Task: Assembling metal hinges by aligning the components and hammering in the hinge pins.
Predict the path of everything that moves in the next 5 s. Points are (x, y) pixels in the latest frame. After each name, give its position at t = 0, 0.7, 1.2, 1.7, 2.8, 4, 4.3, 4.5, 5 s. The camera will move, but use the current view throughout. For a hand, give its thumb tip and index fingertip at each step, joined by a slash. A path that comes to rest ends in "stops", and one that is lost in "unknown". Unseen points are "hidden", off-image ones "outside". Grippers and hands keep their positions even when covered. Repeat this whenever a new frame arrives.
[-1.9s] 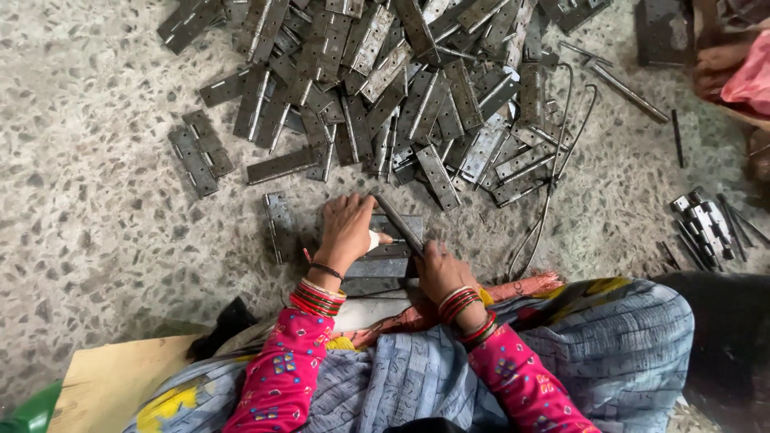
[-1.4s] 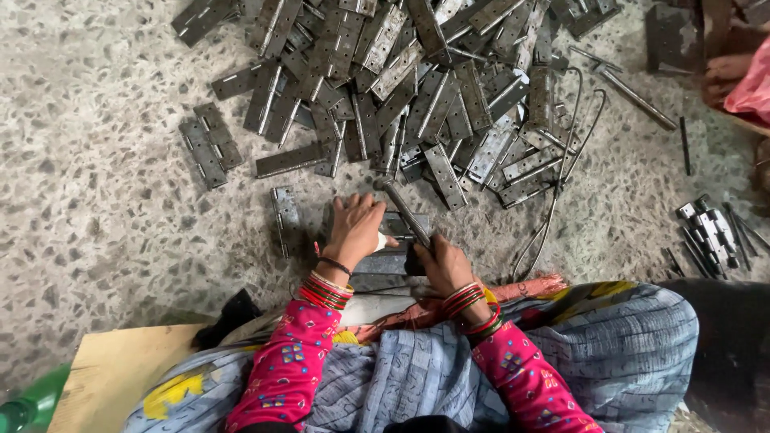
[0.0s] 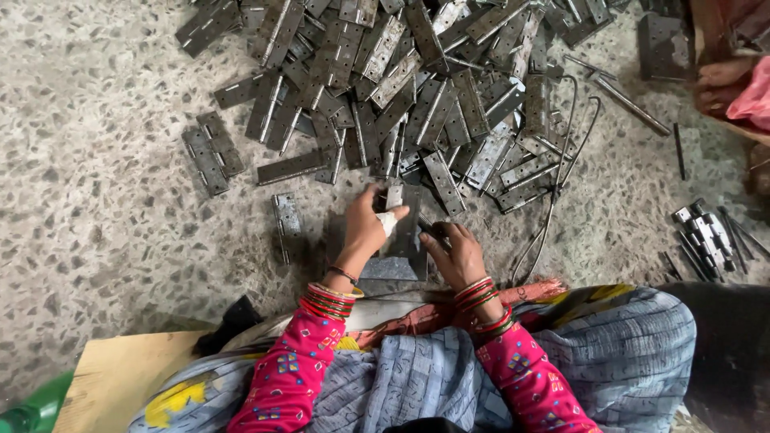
steel hammering rod: (428, 230) (411, 239) (410, 241) (409, 242) (418, 238) (407, 256) stops
steel butt hinge with shiny leaf: (403, 214) (377, 219) (361, 248) (361, 248) (360, 247) (359, 254) stops
steel butt hinge: (444, 183) (444, 183) (444, 183) (444, 183) (444, 183) (436, 212) (435, 219) (446, 207) (422, 223)
left hand: (405, 207)/(380, 186) (382, 204)/(372, 190) (323, 197)/(312, 194) (292, 213)/(270, 191) (371, 215)/(357, 210) (400, 205)/(383, 166) (409, 213)/(406, 202) (412, 207)/(410, 199) (399, 189)/(388, 178)
right hand: (425, 237)/(437, 229) (432, 238)/(425, 240) (418, 249)/(420, 247) (413, 253)/(418, 248) (431, 231)/(435, 227) (455, 208)/(460, 202) (466, 211)/(464, 205) (465, 217)/(467, 213) (433, 228)/(444, 217)

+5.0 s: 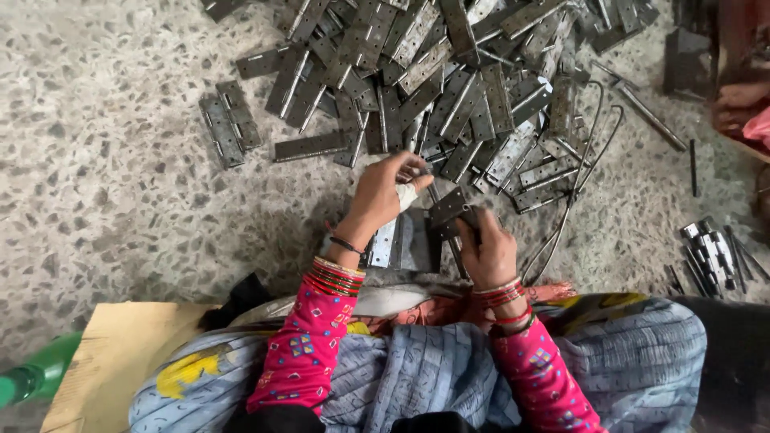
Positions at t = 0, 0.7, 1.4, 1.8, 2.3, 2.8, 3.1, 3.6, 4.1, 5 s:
steel hammering rod: (452, 244) (448, 228) (442, 208) (449, 205) (460, 220) stops
steel butt hinge: (449, 213) (440, 203) (394, 178) hidden hidden hidden hidden hidden hidden hidden
dark steel butt hinge: (480, 114) (480, 114) (480, 114) (480, 114) (480, 114) (487, 119) (473, 158) (464, 162) (465, 187) (447, 228)
left hand: (431, 176)/(420, 164) (430, 188)/(418, 170) (402, 191)/(397, 168) (371, 197)/(376, 194) (379, 194)/(370, 184) (393, 191)/(378, 176) (399, 189)/(384, 174) (407, 188)/(394, 173) (440, 192)/(438, 181) (434, 209)/(440, 191)
right hand: (462, 218)/(474, 208) (450, 217)/(458, 204) (452, 215)/(464, 193) (441, 220)/(444, 208) (487, 185)/(493, 183) (474, 137)/(502, 125) (479, 173)/(489, 174) (445, 179)/(469, 173) (476, 188)/(477, 182) (467, 233)/(451, 223)

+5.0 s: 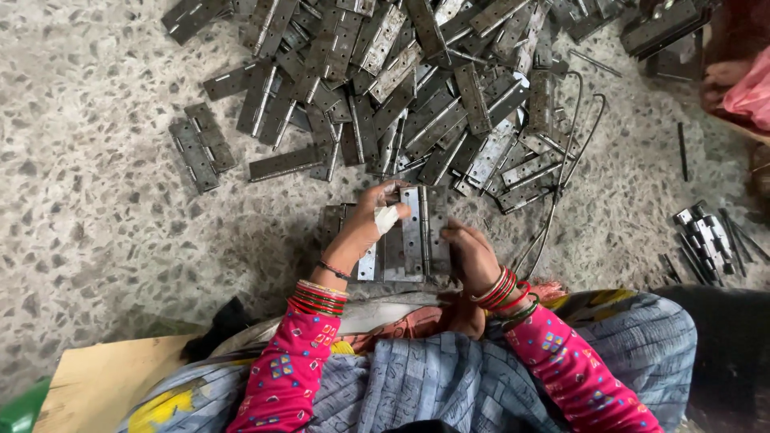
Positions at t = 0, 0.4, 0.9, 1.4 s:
dark steel butt hinge: (425, 231) (437, 219) (411, 231) (424, 224)
left hand: (413, 211)/(418, 193) (427, 213)/(431, 202) (396, 183)/(393, 168) (411, 225)/(414, 204)
right hand: (449, 234)/(433, 224) (435, 231)/(434, 219) (427, 237)/(428, 229) (427, 238)/(428, 230)

